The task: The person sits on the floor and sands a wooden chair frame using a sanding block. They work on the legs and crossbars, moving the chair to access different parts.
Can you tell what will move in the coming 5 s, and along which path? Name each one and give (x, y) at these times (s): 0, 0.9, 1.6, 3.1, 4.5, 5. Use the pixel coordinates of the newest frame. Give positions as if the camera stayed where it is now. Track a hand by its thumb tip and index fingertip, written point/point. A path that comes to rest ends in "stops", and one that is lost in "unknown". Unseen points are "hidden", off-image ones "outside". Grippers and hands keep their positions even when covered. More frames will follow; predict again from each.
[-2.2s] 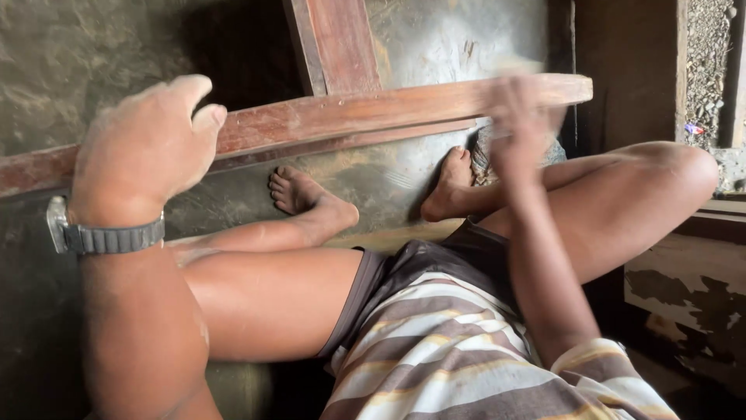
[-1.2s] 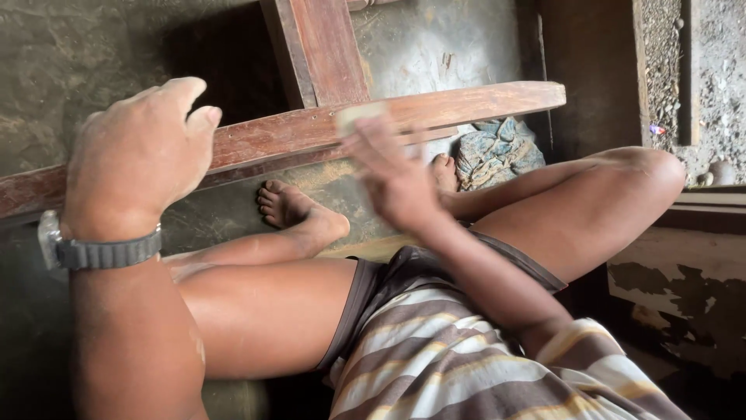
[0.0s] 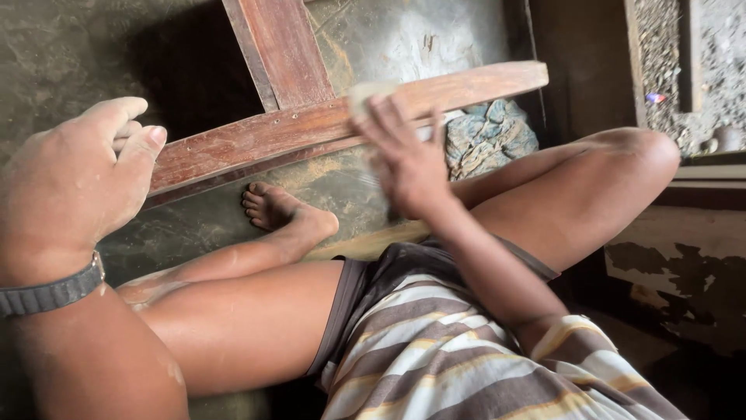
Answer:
folded pale sandpaper: (372, 102) (418, 132) (201, 135) (157, 167) (289, 127) (482, 54)
left hand: (153, 136)/(138, 108) (133, 125)/(129, 114) (165, 129)/(160, 111) (107, 109)/(98, 128) (181, 152)/(147, 127) (186, 157)/(153, 121)
right hand: (377, 146)/(367, 114) (423, 162)/(406, 136) (241, 206)/(199, 165) (193, 216)/(151, 198) (302, 182)/(281, 146) (454, 94)/(450, 71)

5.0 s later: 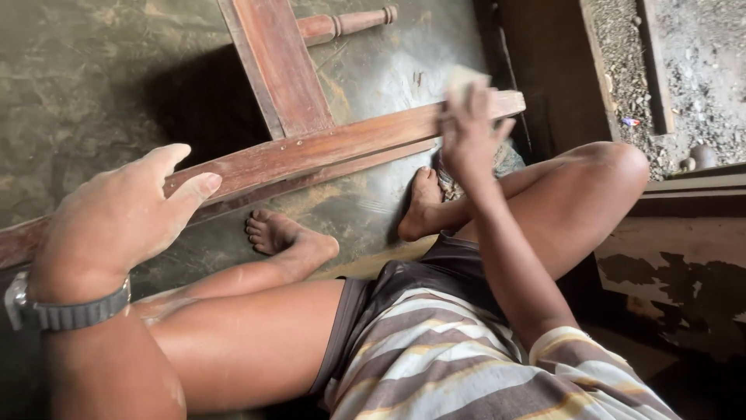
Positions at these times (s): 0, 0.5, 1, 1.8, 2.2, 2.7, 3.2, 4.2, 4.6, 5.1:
folded pale sandpaper: (466, 86) (516, 87) (408, 112) (506, 83) (342, 137) (310, 138) (495, 85) (336, 152) (485, 76) (373, 178)
left hand: (209, 179)/(177, 150) (190, 175)/(160, 148) (180, 175)/(150, 148) (187, 177)/(169, 149) (184, 173)/(157, 143) (190, 167)/(164, 136) (184, 169)/(161, 137) (199, 167)/(175, 139) (175, 153)/(145, 119) (358, 186)/(337, 196)
right hand: (444, 122)/(439, 102) (502, 109)/(497, 89) (417, 147)/(398, 123) (486, 108)/(485, 90) (359, 176)/(344, 149) (327, 185)/(304, 155) (481, 111)/(473, 93) (353, 193)/(338, 159) (472, 110)/(478, 84) (381, 178)/(389, 179)

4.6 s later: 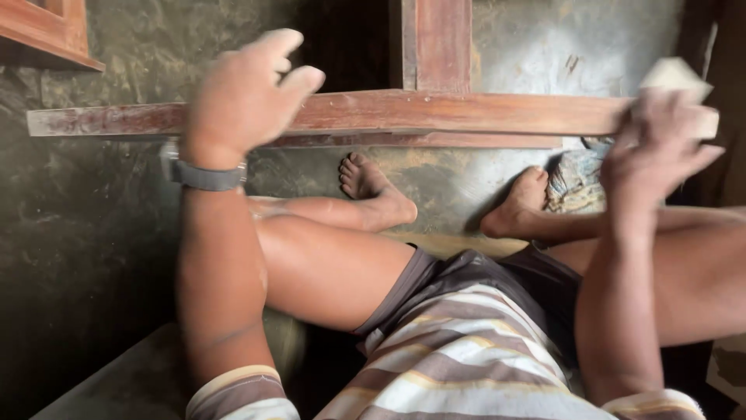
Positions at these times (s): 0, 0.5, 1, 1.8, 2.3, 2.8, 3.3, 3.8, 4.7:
folded pale sandpaper: (674, 84) (491, 162) (496, 165) (232, 87) (164, 94) (173, 104) (176, 109) (211, 86) (219, 95)
left hand: (318, 79)/(303, 41) (474, 165)/(448, 167) (499, 181)/(504, 155) (286, 81)/(251, 69) (210, 98)/(218, 102) (220, 95)/(197, 95) (219, 125)/(220, 125) (243, 119)/(241, 119) (239, 131)/(227, 95)
right hand: (635, 121)/(658, 93) (499, 165)/(506, 168) (539, 163)/(546, 170) (586, 173)/(566, 132) (593, 178)/(577, 148) (572, 165)/(552, 136) (564, 174)/(548, 150) (557, 170)/(534, 126) (581, 147)/(561, 101)

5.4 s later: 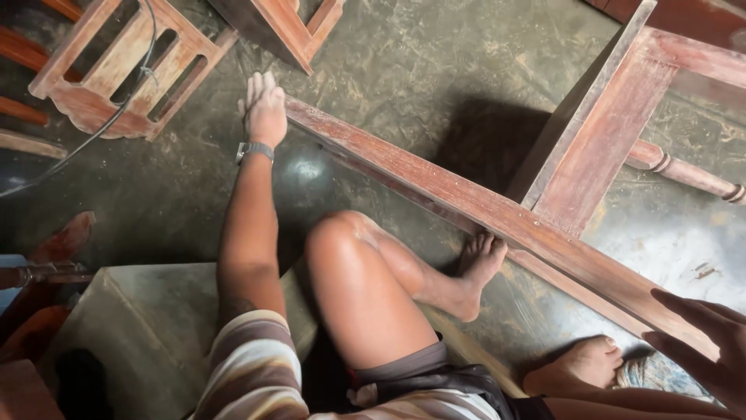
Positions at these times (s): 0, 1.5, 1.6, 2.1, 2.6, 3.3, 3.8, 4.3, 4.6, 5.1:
folded pale sandpaper: (261, 89) (275, 107) (279, 111) (298, 130) (283, 103) (306, 42) (582, 194) (660, 84) (584, 211) (669, 77)
left hand: (288, 102)/(284, 90) (277, 97)/(261, 94) (287, 108)/(267, 103) (297, 120)/(290, 118) (301, 129)/(297, 104) (311, 60)/(313, 49) (602, 252)/(619, 199) (692, 156)/(682, 84) (618, 285)/(611, 214) (730, 113)/(696, 74)
right hand: (653, 340)/(653, 290) (606, 301)/(622, 254) (608, 297)/(620, 252) (603, 304)/(622, 259) (613, 306)/(629, 261) (604, 296)/(618, 260) (646, 319)/(663, 274) (681, 359)/(697, 311) (690, 360)/(697, 315) (671, 339)/(697, 324)

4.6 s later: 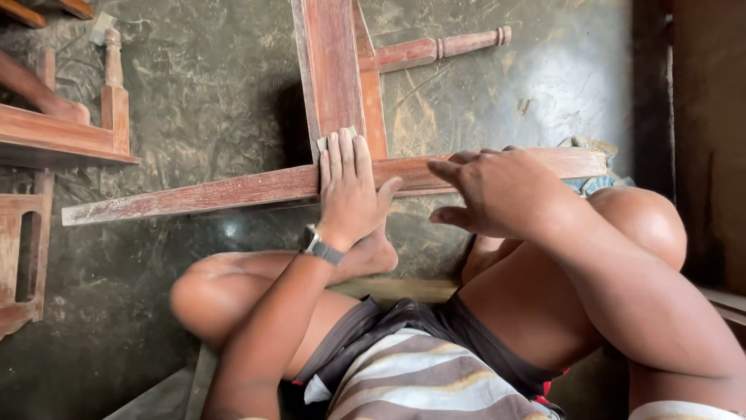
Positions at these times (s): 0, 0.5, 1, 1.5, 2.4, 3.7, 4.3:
folded pale sandpaper: (337, 144) outside (338, 101) (326, 8) (329, 11) (335, 136) (337, 119)
left hand: (403, 179)/(359, 131) outside (401, 124)/(354, 78) (391, 1)/outside (400, 12)/outside (404, 162)/(363, 116) (410, 136)/(362, 89)
right hand: (434, 210)/(434, 171) (432, 199)/(451, 173) (424, 240)/(420, 186) (425, 233)/(430, 184) (428, 243)/(436, 205) (445, 236)/(438, 184) (444, 223)/(445, 180)

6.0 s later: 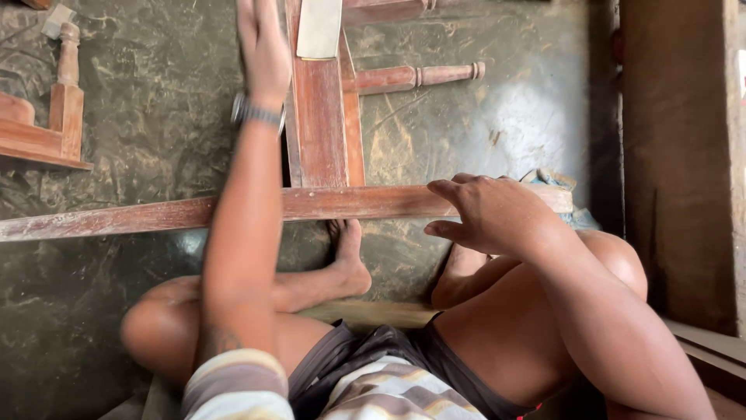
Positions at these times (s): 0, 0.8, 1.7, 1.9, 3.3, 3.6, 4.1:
folded pale sandpaper: (319, 28) outside hidden hidden hidden hidden hidden
reddish wooden chair frame: (322, 154) (287, 156) (292, 160) (294, 161) (298, 159) (306, 161) (296, 139)
right hand: (432, 226)/(433, 188) (298, 11)/outside (292, 34)/(295, 2) unknown

